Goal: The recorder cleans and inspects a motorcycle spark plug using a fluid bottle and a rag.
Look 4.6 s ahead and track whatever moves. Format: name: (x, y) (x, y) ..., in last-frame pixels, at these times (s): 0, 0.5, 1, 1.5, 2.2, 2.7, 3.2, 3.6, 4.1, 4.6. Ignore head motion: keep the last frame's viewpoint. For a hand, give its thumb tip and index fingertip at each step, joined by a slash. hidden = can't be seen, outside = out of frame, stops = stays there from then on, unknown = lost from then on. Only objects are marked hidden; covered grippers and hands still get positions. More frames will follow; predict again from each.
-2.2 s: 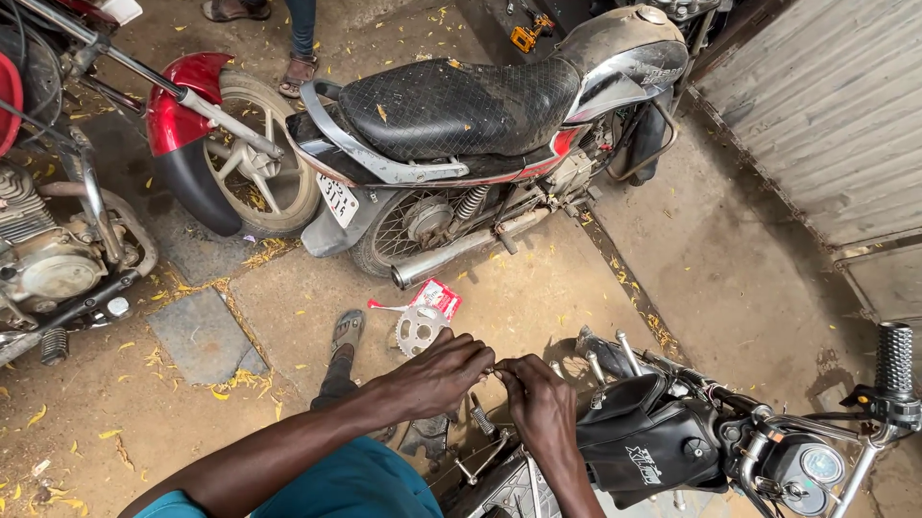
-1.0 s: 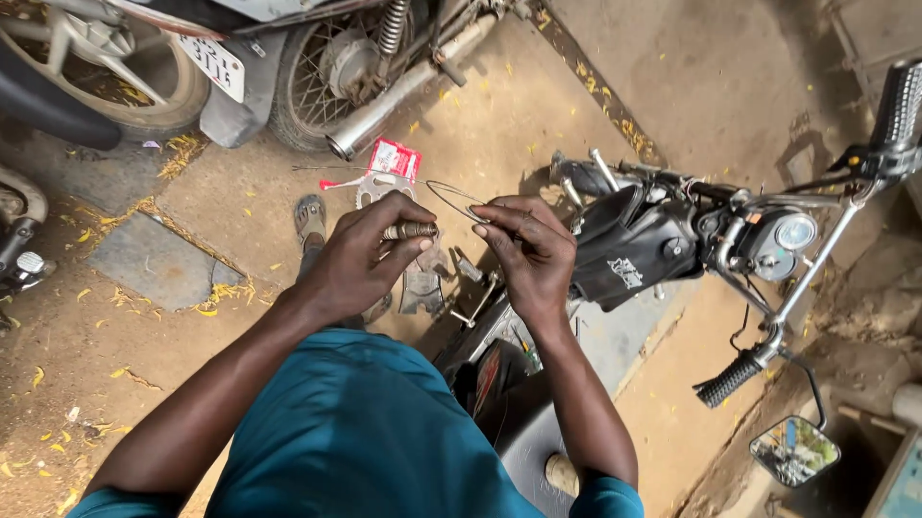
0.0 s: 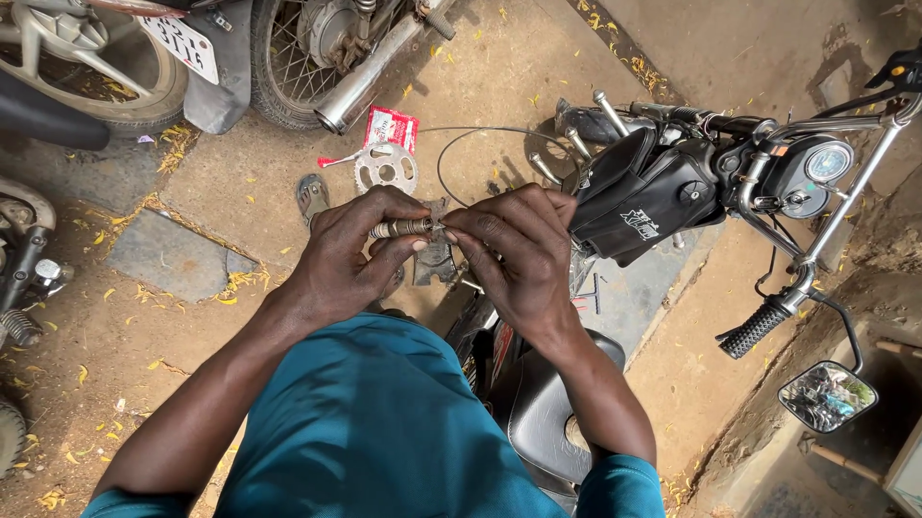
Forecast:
spark plug: (405, 227) (408, 231) (414, 235) (388, 217) (396, 193) (403, 199) (415, 202) (419, 218) (426, 223) (411, 209)
thin looped wire cable: (480, 144) (481, 163) (476, 153) hidden hidden hidden hidden hidden hidden hidden
left hand: (423, 244)/(420, 214) (421, 244)/(423, 215) (421, 250)/(424, 226) (415, 230)/(414, 206) (375, 154)/(390, 158) (398, 169)/(397, 168) (435, 208)/(423, 164) (432, 224)/(424, 166) (436, 228)/(434, 173) (420, 199)/(420, 185)
right hand: (445, 240)/(452, 220) (447, 234)/(458, 216) (443, 247)/(443, 229) (456, 201)/(451, 198) (450, 219)/(443, 202) (420, 221)/(417, 192) (481, 227)/(485, 215) (455, 230)/(463, 214) (452, 236)/(455, 220) (465, 200)/(466, 180)

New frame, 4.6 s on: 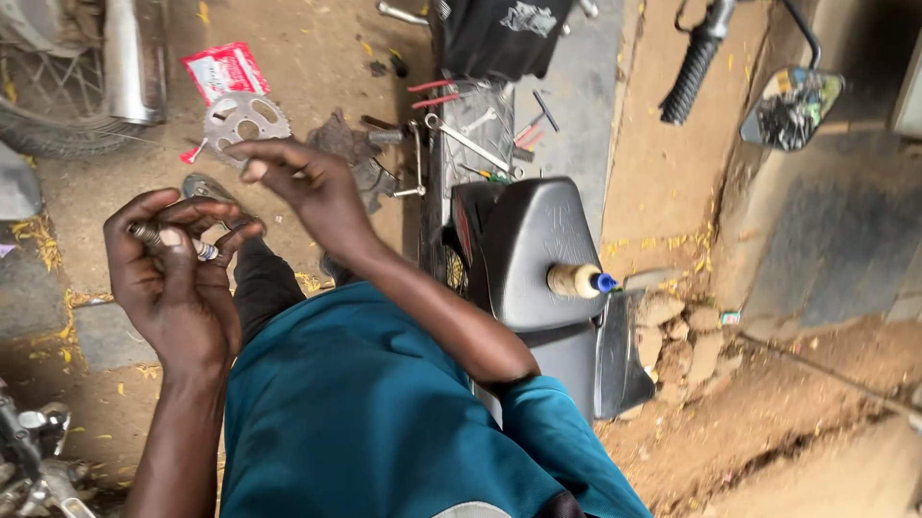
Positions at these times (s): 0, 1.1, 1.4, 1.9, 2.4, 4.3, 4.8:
spark plug: (173, 240) (261, 158) (304, 156) (324, 200) (323, 198) (317, 148) (357, 151)
thin looped wire cable: hidden (320, 229) (325, 244) (298, 123) (254, 152) (230, 199) (229, 178)
squeeze bottle with blue nozzle: (579, 281) (579, 281) (584, 222) (456, 180) (361, 177) hidden hidden
left hand: (168, 226)/(164, 205) (265, 141)/(269, 142) (319, 159)/(325, 137) (284, 161)/(336, 207) (288, 158)/(336, 191) (299, 144)/(350, 169) (322, 115)/(371, 181)
right hand: (257, 171)/(239, 148) (553, 260)/(617, 276) (555, 231)/(602, 218) (477, 180)/(486, 123) (443, 162)/(390, 121) unknown

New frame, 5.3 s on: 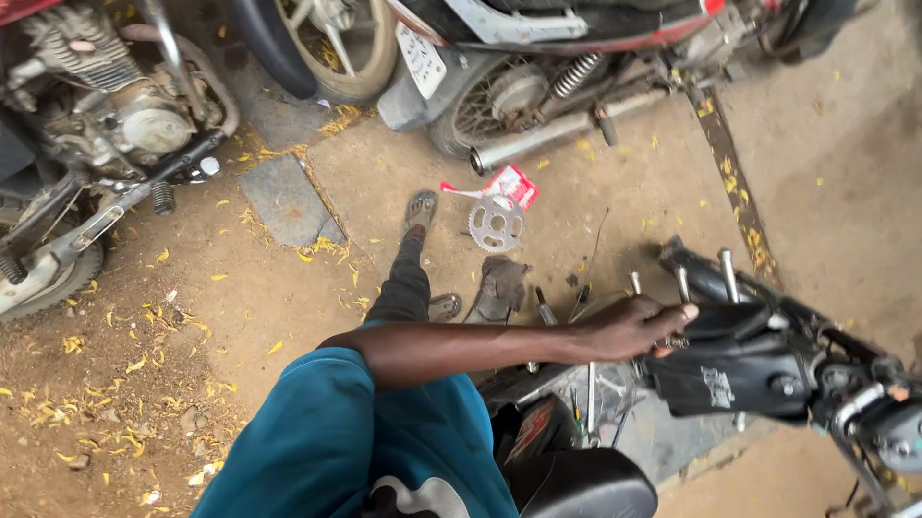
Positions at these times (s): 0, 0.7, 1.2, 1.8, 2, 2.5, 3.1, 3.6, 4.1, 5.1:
spark plug: (671, 342) (633, 336) (637, 337) (624, 329) (632, 331) hidden hidden hidden hidden (613, 280)
thin looped wire cable: (592, 262) (765, 291) (811, 316) (667, 275) (632, 264) (546, 286) (538, 282) (532, 279) (522, 334) hidden
left hand: (692, 313)/(660, 352) (650, 303)/(633, 340) (657, 302)/(626, 346) (643, 299)/(634, 330) (644, 301)/(627, 331) (654, 317)/(646, 293) (622, 241)/(626, 258) (631, 259)/(630, 280) (612, 282)/(606, 291) (608, 250)/(604, 256)
right hand: (595, 491)/(638, 503) outside (594, 473)/(603, 468) (654, 342)/(674, 330) (649, 341)/(656, 339) (649, 310)/(639, 294) (613, 272)/(628, 245) (621, 279)/(633, 264) (626, 280)/(623, 276) (616, 282)/(635, 262)

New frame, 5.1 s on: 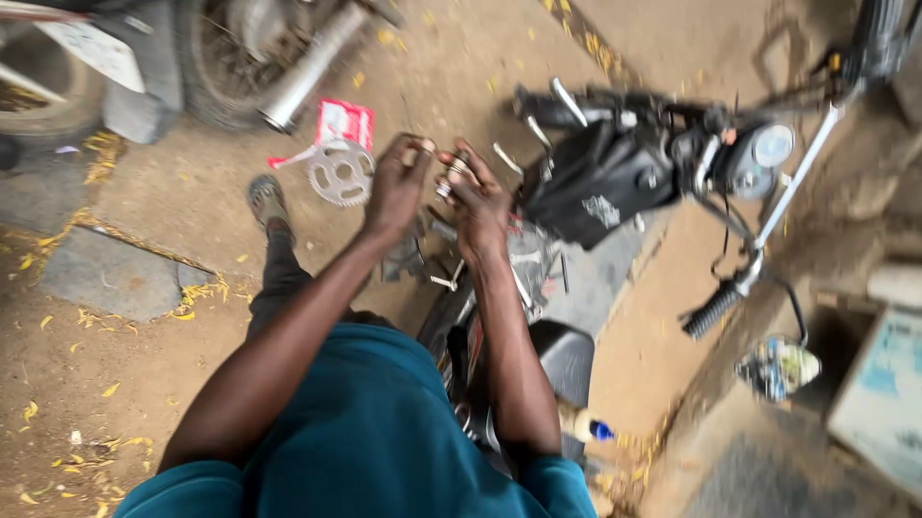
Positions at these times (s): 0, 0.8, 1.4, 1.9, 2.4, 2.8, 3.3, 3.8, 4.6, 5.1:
spark plug: (451, 177) (430, 161) (442, 116) (485, 139) (543, 212) (539, 225) (530, 233) (512, 258) (477, 308) (355, 232)
thin looped wire cable: hidden (421, 222) (435, 171) (528, 270) (576, 481) outside (573, 436) (498, 516) stops
left hand: (431, 148)/(434, 154) (427, 145)/(435, 157) (425, 101)/(409, 121) (475, 122)/(474, 134) (550, 202)/(546, 207) (546, 211)/(548, 221) (540, 220)/(538, 229) (551, 276)/(558, 291) (482, 323)/(486, 312) (356, 243)/(360, 228)
right hand: (452, 179)/(463, 145) (425, 176)/(439, 158) (472, 176)/(497, 163) (509, 301)/(513, 284) outside/(576, 513) outside (541, 435)/(547, 432) (532, 297)/(562, 291) (503, 301)/(517, 292) (385, 228)/(387, 210)

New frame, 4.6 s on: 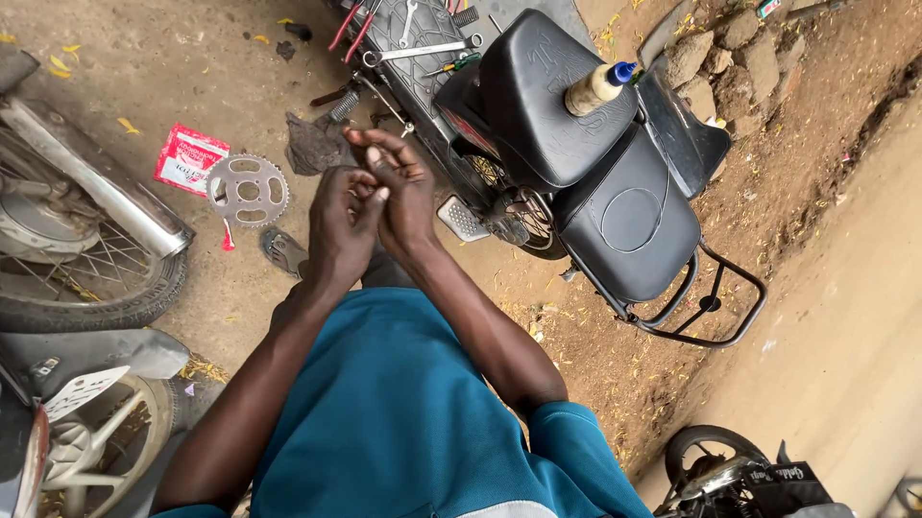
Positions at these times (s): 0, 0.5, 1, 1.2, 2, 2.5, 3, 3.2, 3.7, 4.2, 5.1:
spark plug: (363, 191) (245, 269) (247, 296) hidden hidden hidden hidden hidden hidden (179, 262) (161, 253)
dirty grey-brown rag: (317, 144) (317, 144) (317, 144) (317, 144) (326, 210) (280, 123) (293, 115) (278, 120) (292, 143) (266, 153) (262, 164)
left hand: (382, 193)/(373, 183) (258, 272)/(244, 262) (259, 288)/(254, 286) (286, 291)/(285, 290) (262, 233)/(264, 232) (204, 171)/(213, 145) (183, 150)/(193, 108) (196, 174)/(157, 140) (155, 229)/(124, 216) (159, 271)/(131, 257) (182, 270)/(139, 252)
right hand: (374, 155)/(367, 135) (252, 238)/(238, 226) (334, 203)/(325, 195) (327, 177)/(325, 178) (305, 175)/(299, 169) (259, 158)/(257, 160) (260, 150)/(236, 128) (220, 123)/(203, 128) (217, 159)/(205, 163) (223, 184)/(202, 186) (217, 211)/(181, 193)

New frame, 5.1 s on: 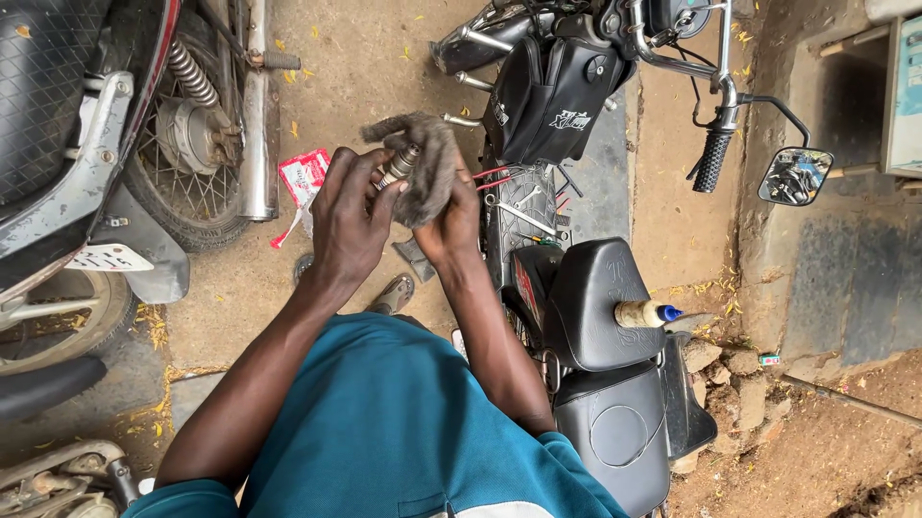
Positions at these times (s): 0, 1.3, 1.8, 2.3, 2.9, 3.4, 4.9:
spark plug: (398, 165) (422, 191) (417, 175) (430, 192) (396, 176) (410, 175) hidden
dirty grey-brown rag: (425, 161) (447, 196) (467, 193) (445, 171) (434, 187) (461, 197) (432, 157)
left hand: (398, 186)/(386, 154) (426, 207)/(425, 168) (414, 199)/(405, 153) (428, 216)/(423, 167) (388, 194)/(380, 155) (404, 196)/(401, 157) (404, 190)/(405, 189)
right hand: (439, 166)/(428, 139) (467, 169)/(456, 166) (503, 167)/(490, 153) (460, 173)/(453, 156) (448, 161)/(443, 158) (470, 154)/(468, 141) (428, 149)/(439, 142)

